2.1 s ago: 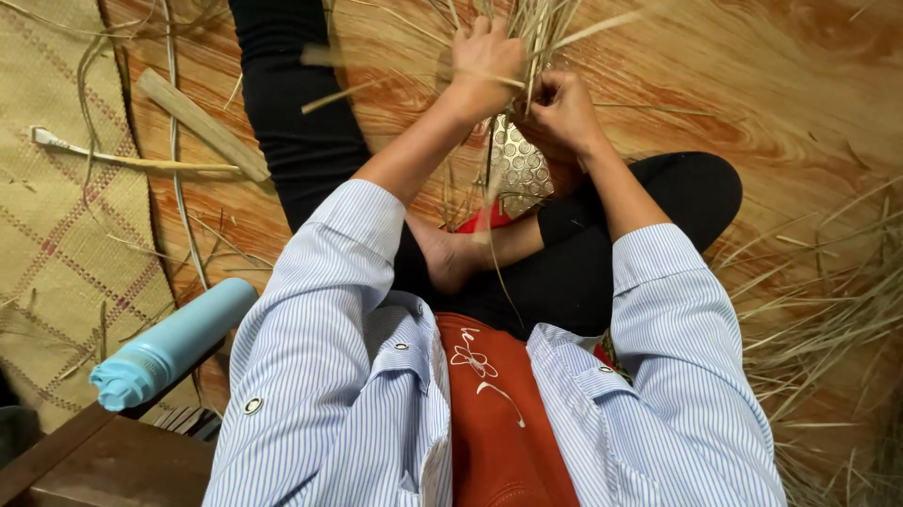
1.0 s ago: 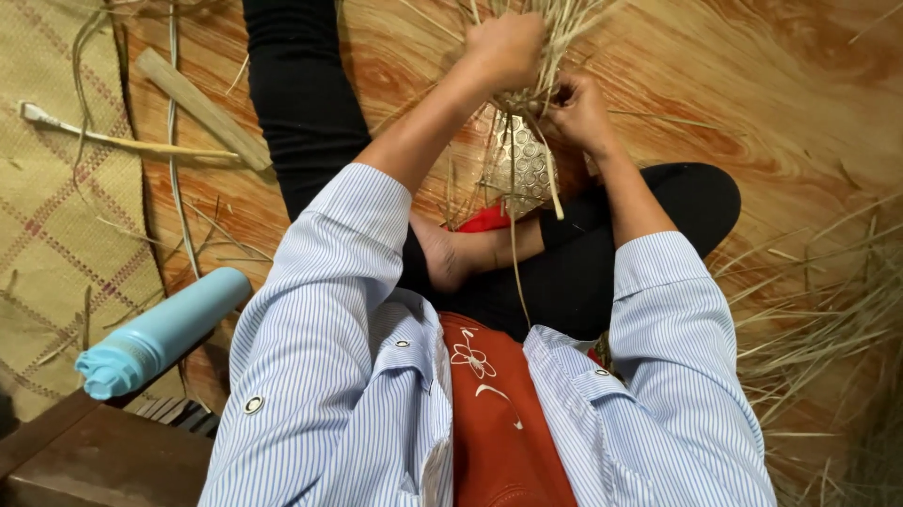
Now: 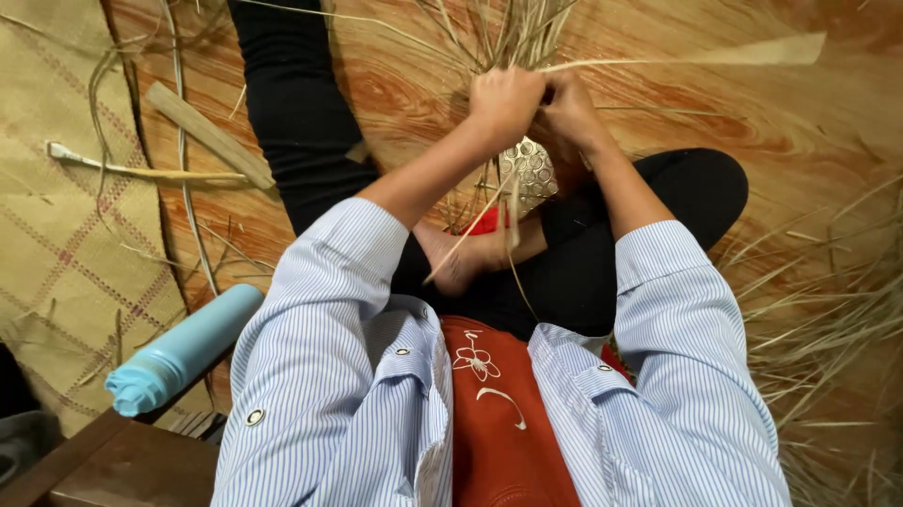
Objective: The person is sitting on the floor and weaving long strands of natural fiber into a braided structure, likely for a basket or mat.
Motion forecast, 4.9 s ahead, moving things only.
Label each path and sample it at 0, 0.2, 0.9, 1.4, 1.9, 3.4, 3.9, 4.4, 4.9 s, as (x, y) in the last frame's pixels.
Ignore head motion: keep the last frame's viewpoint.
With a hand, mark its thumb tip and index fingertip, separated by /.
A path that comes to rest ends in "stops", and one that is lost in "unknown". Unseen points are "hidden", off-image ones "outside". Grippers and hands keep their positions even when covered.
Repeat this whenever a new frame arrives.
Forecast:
small woven fiber basket with long loose strands: (528, 82) (522, 91) (520, 95) (525, 91) (522, 96) stops
left hand: (531, 96)/(527, 94) (520, 106)/(511, 115) (498, 71)/(510, 85) (508, 112)/(506, 107) (515, 96)/(508, 101) (508, 130)/(509, 125) (505, 89)/(506, 100) (504, 97)/(512, 96) (487, 108)/(493, 117)
right hand: (524, 110)/(522, 101) (531, 112)/(539, 94) (523, 105)/(527, 103) (522, 108)/(531, 104) (522, 116)/(521, 101) (511, 120)/(525, 110) (512, 115)/(515, 97) (511, 122)/(520, 100) (510, 123)/(519, 113)

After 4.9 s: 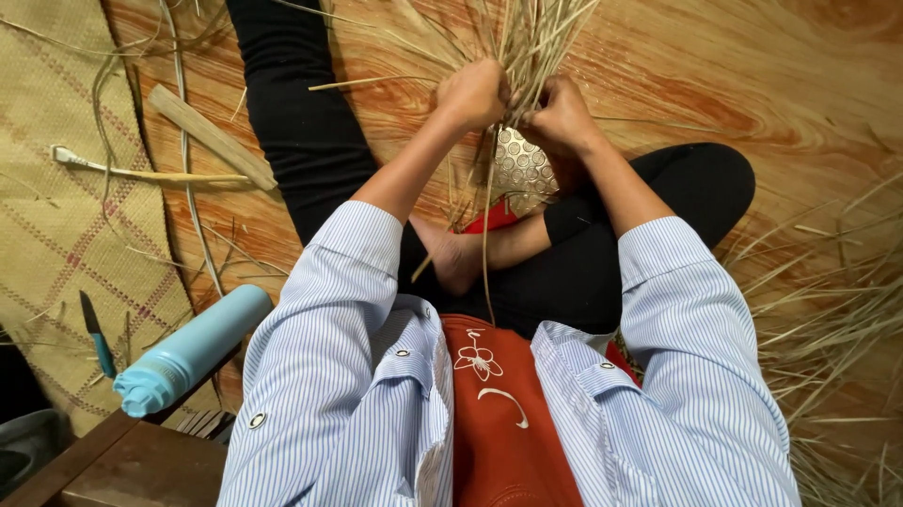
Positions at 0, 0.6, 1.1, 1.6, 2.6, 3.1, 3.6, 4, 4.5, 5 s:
left hand: (489, 101)/(495, 110) (513, 114)/(507, 115) (519, 120)/(512, 125) (507, 105)/(508, 103) (487, 101)/(495, 108) (503, 135)/(501, 131) (521, 174)/(529, 162) (533, 152)/(530, 138) (547, 142)/(549, 140) (540, 293)/(573, 298)
right hand: (512, 116)/(521, 105) (518, 117)/(516, 108) (516, 119)/(516, 117) (511, 120)/(520, 110) (516, 123)/(519, 125) (521, 126)/(515, 124) (511, 122)/(508, 112) (522, 105)/(515, 98) (524, 103)/(523, 93) (519, 110)/(519, 110)

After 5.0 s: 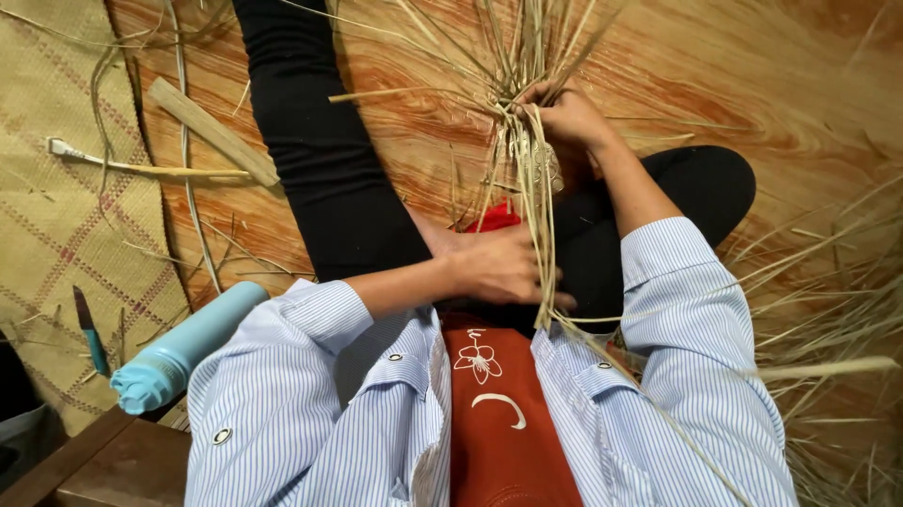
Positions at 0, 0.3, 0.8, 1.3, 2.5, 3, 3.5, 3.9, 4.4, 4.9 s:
small woven fiber basket with long loose strands: (516, 107) (516, 106) (528, 112) (531, 107) (530, 107) (528, 100) (524, 97) (527, 101) (529, 99) (554, 82)
left hand: (539, 292)/(571, 297) (556, 328)/(597, 343) (571, 120)/(613, 41) (529, 102)/(543, 100) (514, 109)/(508, 119) (511, 85)/(511, 86) (502, 130)/(519, 91) (515, 106)/(518, 97) (518, 108)/(521, 99) (536, 76)/(542, 68)
right hand: (520, 111)/(521, 111) (520, 113)/(519, 112) (520, 116)/(520, 101) (527, 104)/(531, 100) (529, 128)/(532, 121) (537, 98)/(535, 89) (532, 103)/(540, 104) (533, 111)/(533, 108) (531, 110)/(538, 106) (561, 84)/(567, 72)

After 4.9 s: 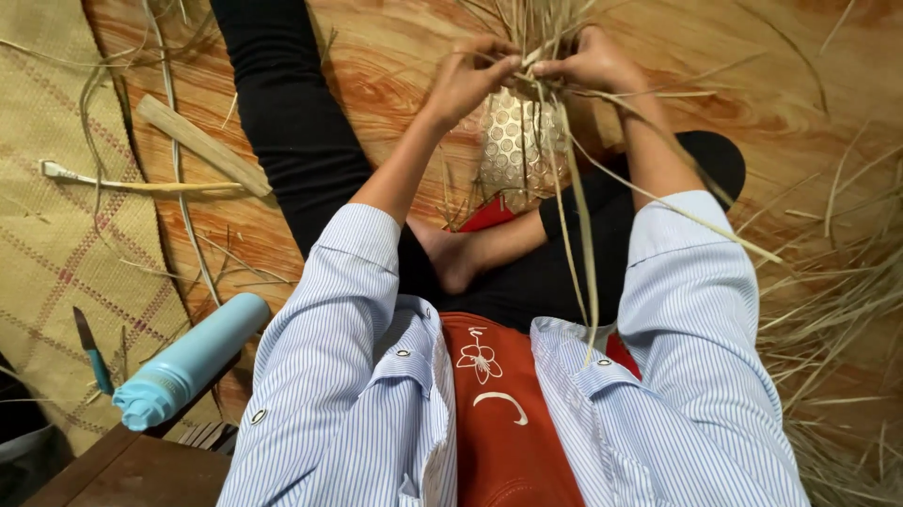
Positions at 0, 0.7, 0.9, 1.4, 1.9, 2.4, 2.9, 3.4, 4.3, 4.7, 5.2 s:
small woven fiber basket with long loose strands: (533, 70) (534, 24) (540, 19) (533, 39) (539, 49) (539, 64) stops
left hand: (514, 65)/(519, 57) (537, 64)/outside (542, 57)/outside (508, 46)/(518, 46) (515, 53)/(523, 35) (524, 54)/(521, 58) (536, 81)/(532, 72) (532, 78)/(536, 67) (533, 78)/(536, 73) (517, 74)/(527, 70) (522, 72)/(533, 67)
right hand: (540, 73)/(547, 60) (552, 4)/(547, 8) outside/(548, 8) (545, 47)/(548, 32) (535, 80)/(545, 51) (551, 76)/(556, 66) (555, 71)/(562, 63) (550, 84)/(552, 73) (545, 93)/(555, 73) (540, 94)/(549, 75) (536, 88)/(553, 80)

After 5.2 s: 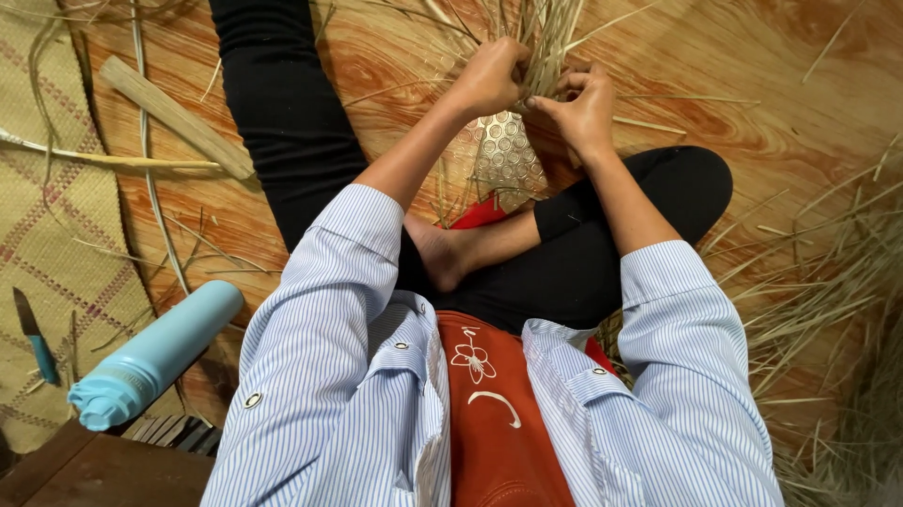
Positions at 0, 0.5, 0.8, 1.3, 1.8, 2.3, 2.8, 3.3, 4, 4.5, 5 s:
right hand: (530, 105)/(547, 100) (531, 107)/(543, 99) (537, 106)/(548, 99) (533, 103)/(544, 102) (529, 107)/(539, 101) (528, 105)/(539, 94) (532, 95)/(537, 92) (536, 96)/(545, 92) (542, 83)/(547, 75) (530, 92)/(532, 76) (538, 80)/(537, 66)

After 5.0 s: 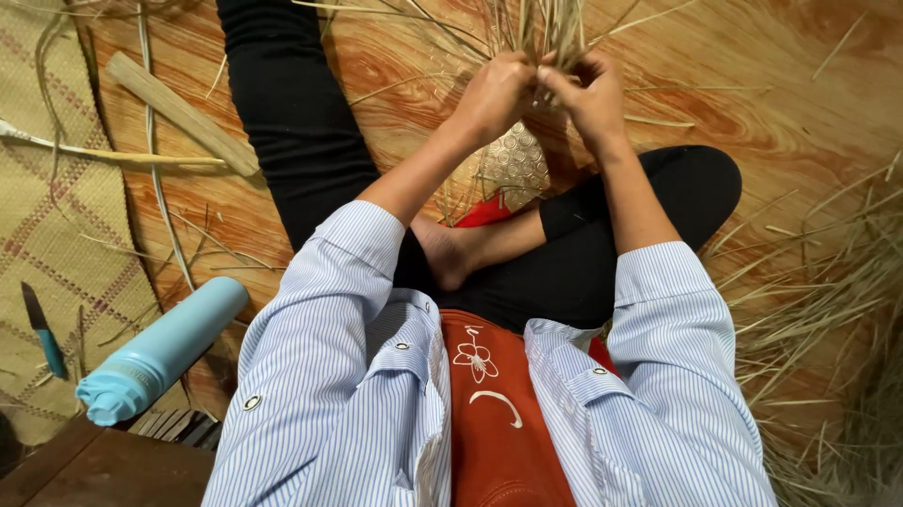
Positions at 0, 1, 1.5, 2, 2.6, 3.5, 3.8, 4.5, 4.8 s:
small woven fiber basket with long loose strands: (545, 76) (518, 97) (515, 107) (517, 107) (516, 114) (514, 103) (513, 103) (517, 93) (523, 88)
left hand: (534, 85)/(534, 96) (540, 32)/(546, 36) (541, 27)/(545, 28) (463, 42)/(494, 29) (536, 141)/(542, 133) (520, 127)/(520, 127) (501, 145)/(534, 126) (486, 126)/(517, 97) (528, 94)/(522, 97)
right hand: (545, 75)/(544, 61) (547, 120)/(536, 122) (513, 257)/(461, 220) (633, 110)/(636, 87) (767, 109)/(642, 156) (539, 111)/(530, 96) (537, 112)/(531, 106) (534, 104)/(538, 100) (538, 95)/(540, 81)

